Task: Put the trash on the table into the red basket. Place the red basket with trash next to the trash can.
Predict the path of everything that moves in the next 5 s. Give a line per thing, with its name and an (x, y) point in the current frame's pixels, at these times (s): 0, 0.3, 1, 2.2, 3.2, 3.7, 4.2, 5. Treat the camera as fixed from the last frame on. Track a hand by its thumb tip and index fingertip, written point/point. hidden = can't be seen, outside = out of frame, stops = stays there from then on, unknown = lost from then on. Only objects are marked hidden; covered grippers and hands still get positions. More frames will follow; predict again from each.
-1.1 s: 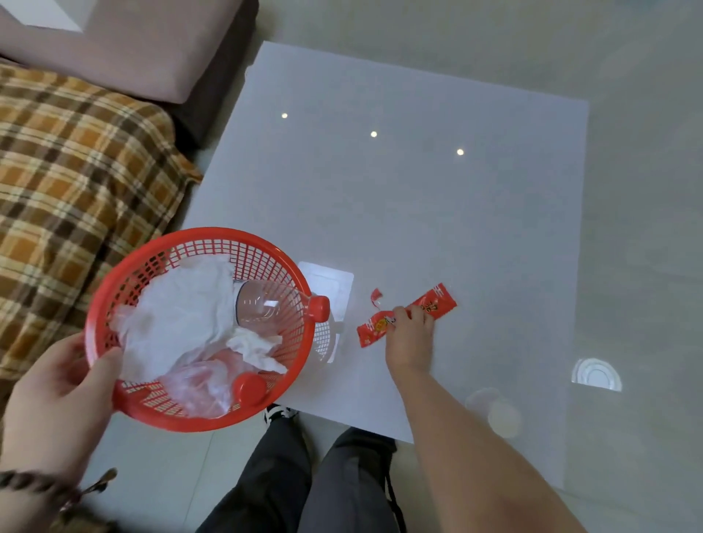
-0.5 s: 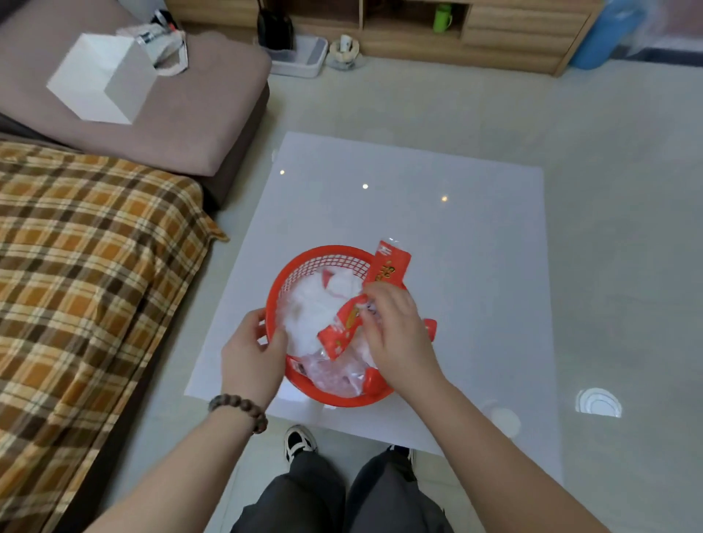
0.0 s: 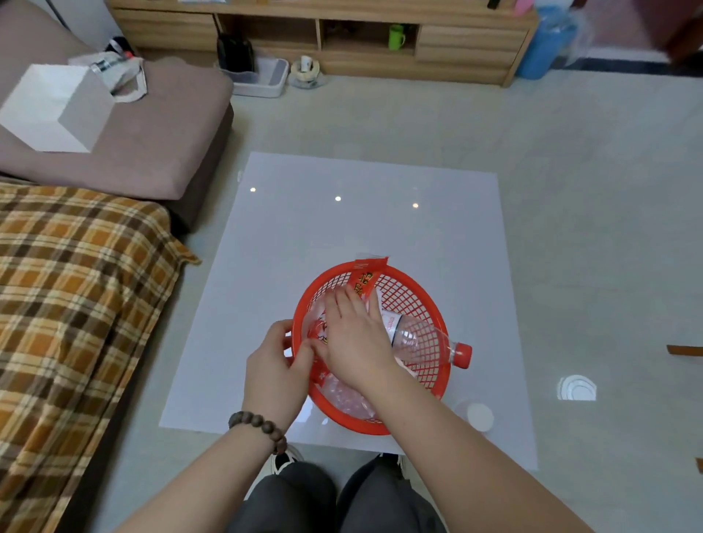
red plastic basket: (371, 345) (382, 347) (402, 349) (421, 371) outside outside outside outside
red snack wrapper: (354, 292) (387, 316) (437, 327) stops
white paper cup: (476, 415) (476, 415) (463, 415) (382, 350) (509, 419) stops
left hand: (307, 336)/(306, 326) (327, 332)/(323, 324) (356, 341)/(348, 332) (353, 342)/(360, 327) (607, 520)/(618, 514) outside outside outside
right hand: (309, 330)/(330, 283) (359, 341)/(369, 297) (462, 427)/(464, 395) (371, 363)/(392, 312) outside outside outside outside

